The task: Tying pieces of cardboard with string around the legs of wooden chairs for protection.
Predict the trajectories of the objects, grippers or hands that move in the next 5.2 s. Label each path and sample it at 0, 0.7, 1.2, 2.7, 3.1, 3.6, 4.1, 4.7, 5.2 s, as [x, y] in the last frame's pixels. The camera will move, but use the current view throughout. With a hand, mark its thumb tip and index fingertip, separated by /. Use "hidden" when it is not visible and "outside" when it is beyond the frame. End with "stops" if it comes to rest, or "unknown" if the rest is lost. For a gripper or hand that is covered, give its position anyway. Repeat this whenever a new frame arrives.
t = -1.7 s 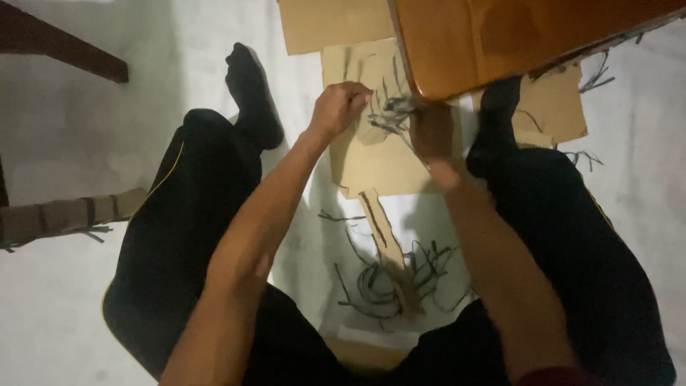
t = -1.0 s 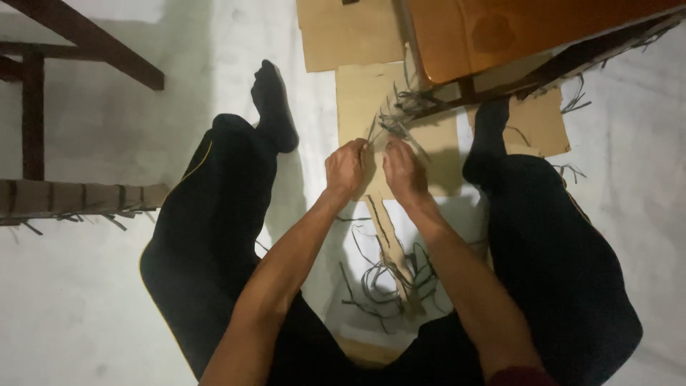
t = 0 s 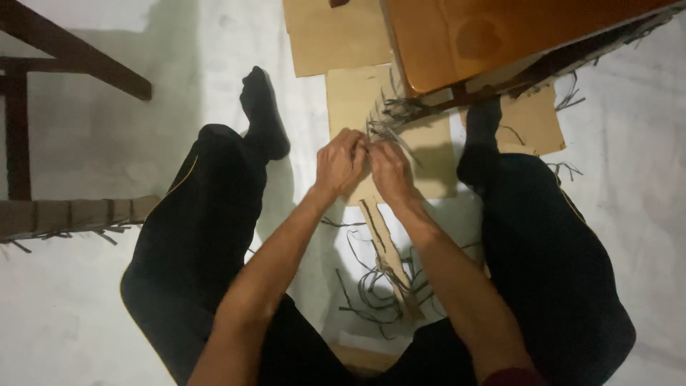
left hand: [361, 145]/[362, 140] [369, 143]/[368, 149] [359, 121]/[357, 129] [365, 135]/[363, 132] [362, 131]/[363, 130] [367, 140]/[370, 143] [363, 143]/[365, 145] [359, 144]/[357, 142] [363, 141]/[363, 141]
right hand: [373, 154]/[369, 146] [373, 154]/[375, 144] [395, 142]/[394, 145] [376, 136]/[377, 138] [370, 149]/[365, 145] [362, 154]/[360, 152] [366, 150]/[365, 150] [368, 144]/[367, 150] [369, 143]/[368, 144]

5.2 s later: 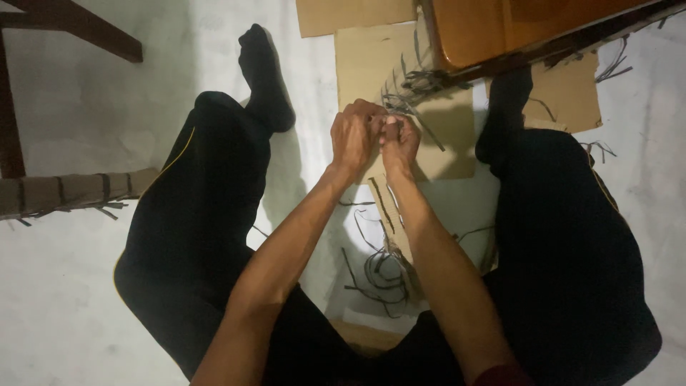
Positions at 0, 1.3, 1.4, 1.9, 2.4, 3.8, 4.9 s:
left hand: [382, 117]/[381, 116] [361, 138]/[356, 135] [369, 169]/[361, 163] [381, 225]/[378, 220] [377, 228]/[372, 227] [350, 265]/[341, 265] [368, 266]/[362, 270]
right hand: [388, 117]/[387, 118] [411, 149]/[408, 149] [417, 169]/[418, 165] [378, 218]/[379, 219] [485, 295]/[475, 280] [530, 163]/[540, 156] [554, 125]/[557, 128]

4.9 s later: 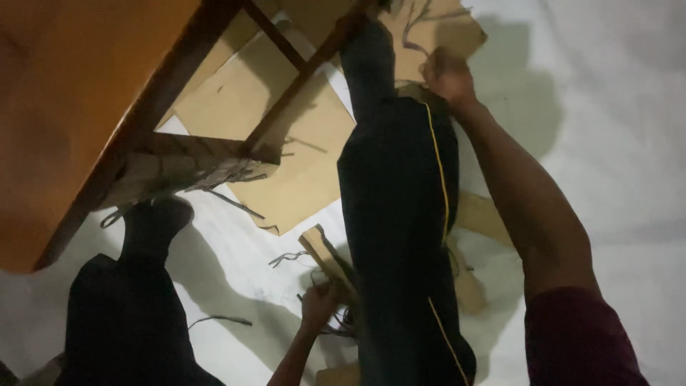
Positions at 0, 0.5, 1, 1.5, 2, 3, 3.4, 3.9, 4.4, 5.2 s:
dark string piece: [414, 45] [430, 24] [465, 150] [447, 173] [448, 168] [328, 126] [340, 174] [298, 146] [247, 173] [254, 193]
left hand: [337, 285]/[339, 288] [334, 290]/[337, 296] [337, 286]/[337, 289] [310, 295]/[306, 286] [306, 293]/[303, 292] [244, 182]/[246, 180] [208, 167]/[193, 145] [232, 166]/[234, 166] [243, 194]/[249, 189] [269, 211]/[274, 206]
right hand: [429, 61]/[435, 61] [424, 26]/[442, 1] [436, 159]/[442, 161] [430, 212]/[443, 206] [442, 188]/[459, 185] [343, 123]/[347, 121] [314, 140]/[315, 130] [335, 135]/[330, 128] [268, 207]/[270, 200] [275, 192]/[259, 185]

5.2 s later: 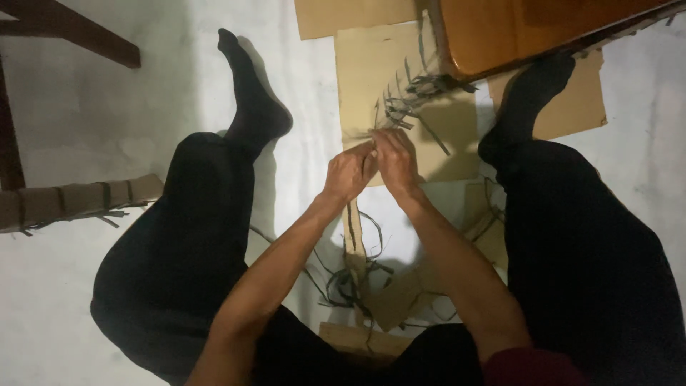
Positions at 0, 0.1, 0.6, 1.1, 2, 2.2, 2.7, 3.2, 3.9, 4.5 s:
dark string piece: [367, 134] [367, 135] [375, 121] [377, 123] [379, 109] [380, 111] [388, 117] [382, 121] stops
left hand: [373, 154]/[373, 153] [373, 152]/[373, 147] [372, 125]/[368, 117] [377, 127]/[379, 137] [357, 99]/[358, 103] [358, 96]/[359, 101] [379, 114]/[376, 116] [379, 122]/[383, 124] [373, 125]/[377, 133] [371, 127]/[369, 126]
right hand: [381, 143]/[375, 130] [381, 143]/[374, 131] [379, 135]/[378, 129] [380, 135]/[381, 129] [393, 130]/[405, 118] [399, 122]/[397, 114] [395, 123]/[389, 124] [378, 134]/[376, 132] [378, 138]/[377, 136] [384, 127]/[382, 133]

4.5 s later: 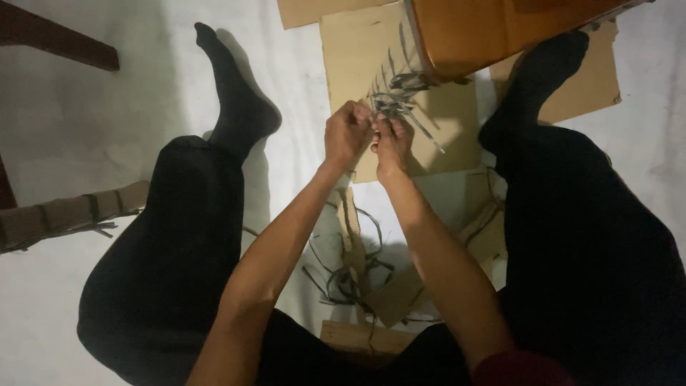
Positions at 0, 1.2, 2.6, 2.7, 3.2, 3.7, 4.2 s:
dark string piece: [375, 114] [386, 61] hidden hidden hidden hidden hidden
dark string piece: [375, 222] [375, 222] [433, 133] [426, 128] [356, 85] [359, 102] [364, 105]
left hand: [365, 117]/[364, 116] [335, 169]/[342, 170] [381, 64]/[391, 45] [375, 68]/[380, 62] [343, 109]/[347, 108] [352, 124]/[355, 119] [366, 135]/[365, 130]
right hand: [380, 116]/[378, 123] [389, 164]/[378, 162] [446, 83]/[442, 85] [442, 86]/[439, 88] [405, 130]/[399, 130] [370, 122]/[371, 117] [371, 128]/[365, 113]

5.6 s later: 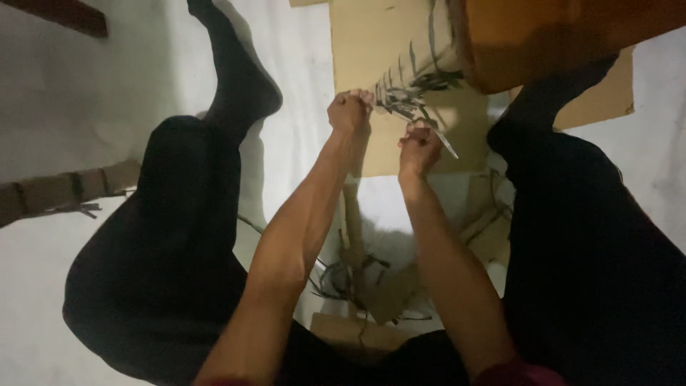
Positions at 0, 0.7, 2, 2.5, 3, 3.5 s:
dark string piece: [390, 109] [382, 111] [377, 124] [377, 124] [375, 121] [397, 110]
left hand: [355, 93]/[357, 94] [358, 101]/[355, 100] [370, 125]/[372, 123] [375, 124]/[367, 119] [363, 111]/[363, 109] [434, 240]/[442, 231]
right hand: [419, 128]/[415, 134] [395, 122]/[388, 123] [377, 133]/[376, 127] [379, 128]/[375, 128] [391, 128]/[385, 123] [414, 179]/[415, 175]

